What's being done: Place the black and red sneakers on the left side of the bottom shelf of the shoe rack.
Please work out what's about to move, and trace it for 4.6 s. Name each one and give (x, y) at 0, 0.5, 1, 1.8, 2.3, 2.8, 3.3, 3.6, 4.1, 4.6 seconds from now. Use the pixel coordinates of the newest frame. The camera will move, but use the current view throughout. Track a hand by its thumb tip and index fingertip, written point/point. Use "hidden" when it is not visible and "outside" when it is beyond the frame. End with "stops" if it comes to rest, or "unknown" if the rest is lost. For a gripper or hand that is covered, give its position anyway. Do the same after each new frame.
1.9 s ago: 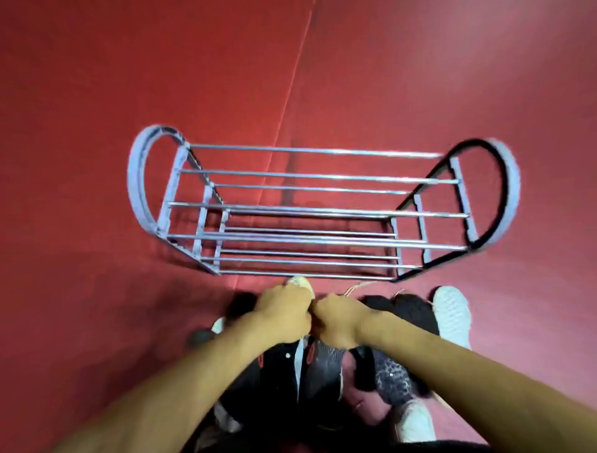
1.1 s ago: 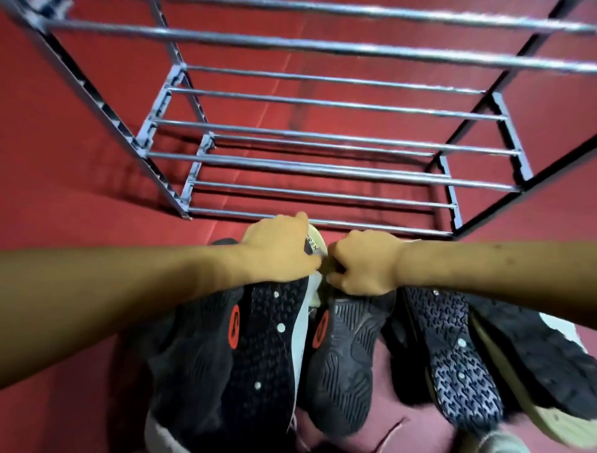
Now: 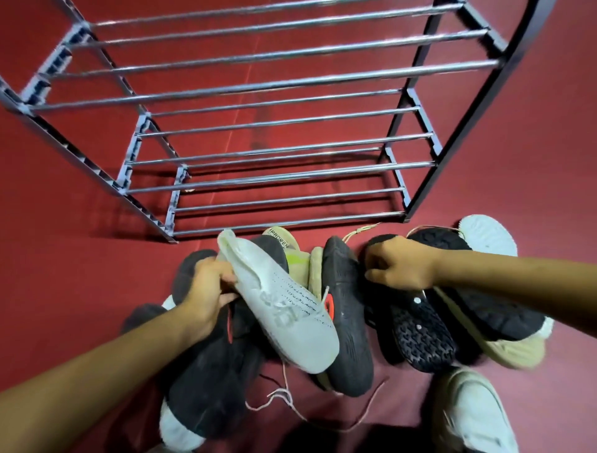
black sneaker with red heel strap: (201, 336) (201, 336) (201, 336) (201, 336) (208, 332) (143, 316) (211, 282) (206, 286) (191, 269) (202, 241)
black sneaker with red heel strap: (345, 316) (345, 316) (345, 316) (374, 312) (376, 310) (371, 309) (371, 312) (366, 292) (272, 267) (276, 225)
white sneaker with green label: (280, 304) (254, 283) (261, 293) (302, 290) stops
left hand: (233, 281)/(239, 271) (219, 235)/(198, 234) (220, 283)/(192, 302) (293, 319)/(270, 320) (244, 289)/(189, 262) (126, 303)/(137, 279) (206, 270)/(195, 278) (198, 302)/(198, 296) (182, 270)/(191, 268) (193, 245)/(205, 246)
right hand: (366, 274)/(376, 272) (469, 238)/(481, 244) (417, 240)/(417, 227) (361, 286)/(380, 261) (367, 277)/(392, 254) (354, 243)/(377, 220) (364, 270)/(407, 282) (377, 270)/(393, 283) (259, 232)/(253, 232) (264, 193)/(277, 206)

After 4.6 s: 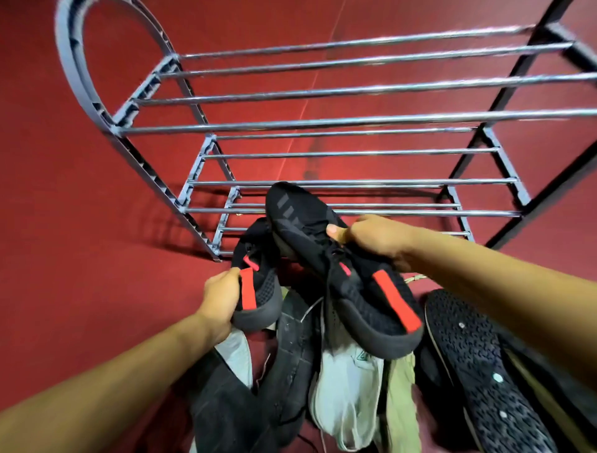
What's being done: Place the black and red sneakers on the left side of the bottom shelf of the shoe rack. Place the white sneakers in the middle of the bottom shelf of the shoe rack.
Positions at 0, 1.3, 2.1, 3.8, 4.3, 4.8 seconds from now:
black sneaker with red heel strap: (256, 276) (246, 220) (237, 230) (238, 218) stops
black sneaker with red heel strap: (340, 271) (309, 219) (285, 216) (279, 216) stops
black sneaker with blue lettering and orange marks: (224, 411) (224, 411) (224, 411) (185, 449) (314, 350) (320, 379)
left hand: (243, 275)/(255, 278) (242, 242)/(228, 223) (271, 267)/(257, 261) (197, 396)/(174, 372) (300, 444)/(284, 405) (310, 430)/(290, 391)
right hand: (327, 231)/(340, 248) (275, 277)/(312, 216) (285, 256)/(293, 246) (404, 321)/(394, 316) (434, 370)/(432, 381) (516, 333)/(524, 343)

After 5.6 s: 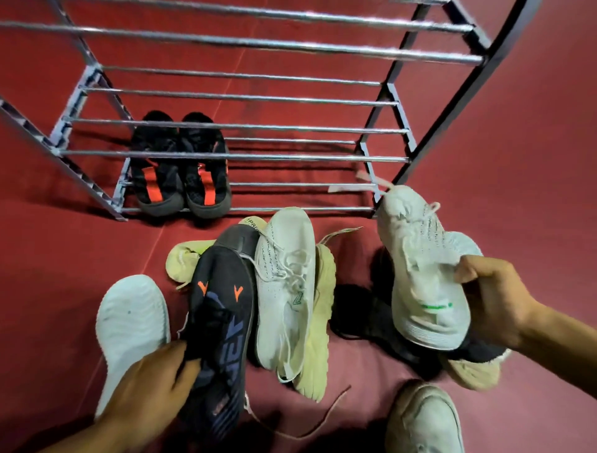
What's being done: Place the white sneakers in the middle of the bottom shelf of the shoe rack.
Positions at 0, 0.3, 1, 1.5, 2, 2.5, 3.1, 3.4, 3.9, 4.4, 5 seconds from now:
white sneaker with green label: (285, 291) (285, 291) (285, 291) (282, 289) (252, 242) (271, 183) (253, 158) (238, 144) (240, 152) (242, 162) (246, 160)
white sneaker with green label: (422, 269) (371, 294) (366, 288) (342, 272) (341, 237) (320, 191) (308, 168) (298, 166) (288, 167) stops
black sneaker with blue lettering and orange marks: (219, 336) (186, 330) (170, 321) (174, 312) stops
left hand: (193, 358)/(191, 370) (162, 346)/(152, 369) (197, 327)/(198, 310) (284, 314)/(261, 303) (225, 258)/(224, 270) (248, 179)/(242, 194) (287, 219)/(280, 183) (247, 193)/(247, 166) (247, 211)/(246, 169) (208, 225)/(206, 187) (256, 204)/(252, 177)
right hand: (455, 286)/(408, 271) (376, 318)/(374, 318) (376, 300)/(391, 314) (360, 299)/(368, 296) (365, 239)/(363, 251) (341, 187)/(340, 209) (298, 217)/(310, 192) (289, 211)/(299, 200) (273, 206)/(287, 198) (271, 208)/(282, 202) (279, 207)/(286, 200)

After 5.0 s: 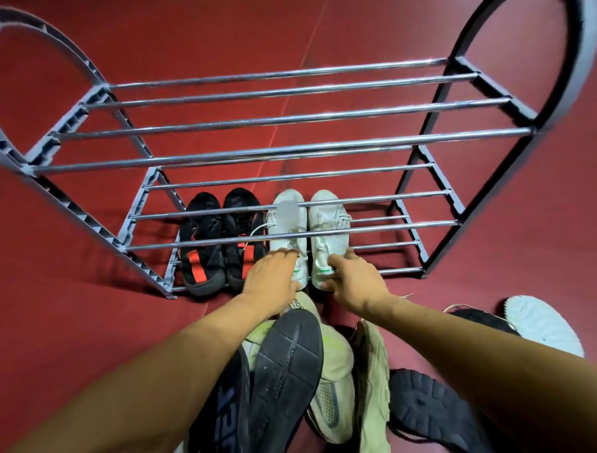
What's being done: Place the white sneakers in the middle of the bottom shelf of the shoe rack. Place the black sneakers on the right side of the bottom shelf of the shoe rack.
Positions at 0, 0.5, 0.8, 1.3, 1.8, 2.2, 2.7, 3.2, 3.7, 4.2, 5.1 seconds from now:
black sneaker with blue lettering and orange marks: (222, 411) (222, 411) (222, 411) (222, 411) (222, 411) (222, 411) (222, 411) (222, 414) (211, 409) (211, 409) (190, 389)
black sneaker with blue lettering and orange marks: (285, 383) (285, 383) (285, 383) (285, 383) (285, 383) (285, 383) (285, 383) (285, 383) (271, 389) (183, 377) (291, 382)
black sneaker with white pattern and lettering: (485, 327) (485, 327) (562, 407) (526, 344) (455, 372) (458, 379) (447, 377) (386, 355) (317, 370) (378, 384) (386, 364)
pale yellow chunky sneaker: (371, 392) (371, 392) (371, 392) (371, 392) (394, 445) (396, 400) (383, 353) (442, 394) stops
left hand: (301, 281)/(296, 253) (306, 282)/(300, 259) (333, 333)/(331, 305) outside/(378, 396) (396, 434)/(375, 420) outside/(389, 390) outside/(441, 428) (254, 447)/(213, 413) outside/(266, 387) (166, 381)/(179, 350) (241, 380)/(240, 357)
right hand: (325, 282)/(333, 275) (362, 287)/(351, 260) (487, 345)/(521, 327) (508, 316)/(476, 322) (458, 355)/(468, 373) (456, 361)/(467, 384) (450, 361)/(454, 378) (406, 354)/(399, 348) (332, 350)/(348, 367) (386, 366)/(394, 381) (386, 343)/(418, 376)

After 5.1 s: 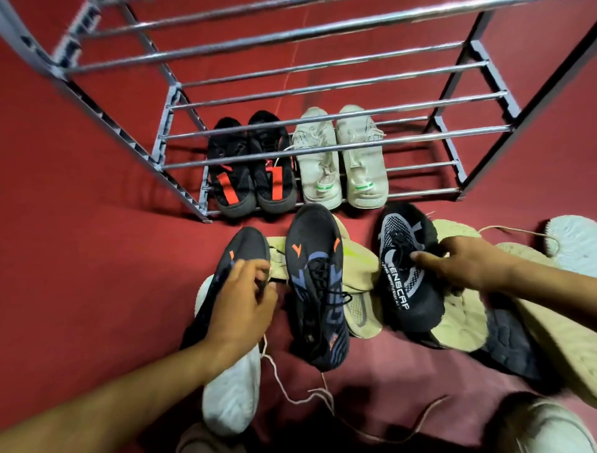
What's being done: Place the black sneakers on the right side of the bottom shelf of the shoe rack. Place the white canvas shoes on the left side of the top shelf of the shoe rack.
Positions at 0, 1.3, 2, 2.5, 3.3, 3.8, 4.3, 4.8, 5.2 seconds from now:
black sneaker with blue lettering and orange marks: (229, 290) (318, 271) (404, 249) (406, 166) (402, 159) (404, 151) (398, 144) stops
black sneaker with blue lettering and orange marks: (317, 286) (435, 222) (446, 168) (448, 180) (445, 164) (446, 151) (440, 152) stops
black sneaker with white pattern and lettering: (409, 269) (447, 270) stops
white canvas shoe: (573, 245) (573, 245) (573, 245) (573, 245) (573, 245) (573, 245) (573, 245) outside outside
left hand: (272, 283)/(270, 264) (295, 278)/(308, 272) (379, 230)/(375, 239) (391, 158)/(383, 169) (428, 172)/(396, 170) (441, 177)/(410, 158) (411, 200)/(405, 162) (433, 223)/(427, 195) (401, 242)/(395, 230)
right hand: (410, 253)/(439, 283) (450, 218)/(438, 219) (460, 177)/(482, 190) (474, 172)/(483, 184) (469, 188)/(485, 197) (451, 195)/(469, 186) (499, 207)/(501, 183) (549, 258)/outside (577, 231)/outside

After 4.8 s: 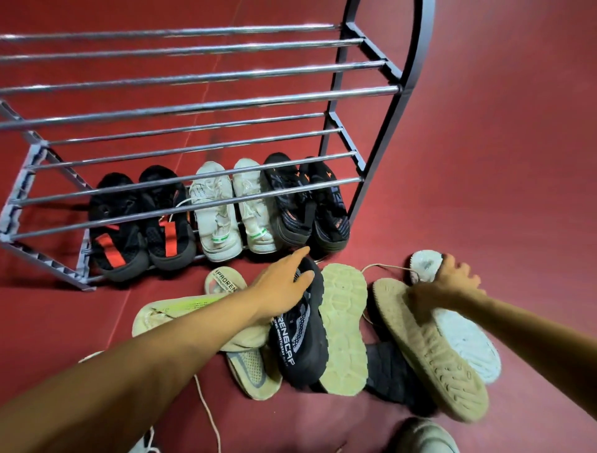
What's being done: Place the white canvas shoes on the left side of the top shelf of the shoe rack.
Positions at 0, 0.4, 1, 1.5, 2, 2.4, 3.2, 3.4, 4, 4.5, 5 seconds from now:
white canvas shoe: (85, 393) (85, 393) (85, 393) (85, 393) (79, 449) (110, 427) (59, 430) outside (1, 186) outside outside
white canvas shoe: (457, 319) (448, 291) (314, 356) (274, 355) (230, 355) (231, 355) (204, 363) (155, 309) (113, 173) (47, 157) (31, 157)
left hand: (313, 271)/(309, 245) (284, 294)/(281, 281) (175, 329)/(170, 317) (111, 341)/(107, 332) (123, 379)/(50, 375) (138, 441)/(128, 426) (100, 422)/(98, 396) (75, 323)/(73, 307) (37, 188)/(13, 192) (70, 209)/(47, 188) (83, 208)/(46, 185)
right hand: (410, 289)/(447, 265) (412, 269)/(444, 250) (332, 346)/(361, 348) (306, 330)/(335, 346) (264, 327)/(285, 345) (260, 331)/(285, 347) (246, 338)/(276, 352) (222, 280)/(255, 301) (176, 164)/(197, 162) (98, 211)/(129, 188) (98, 209)/(121, 195)

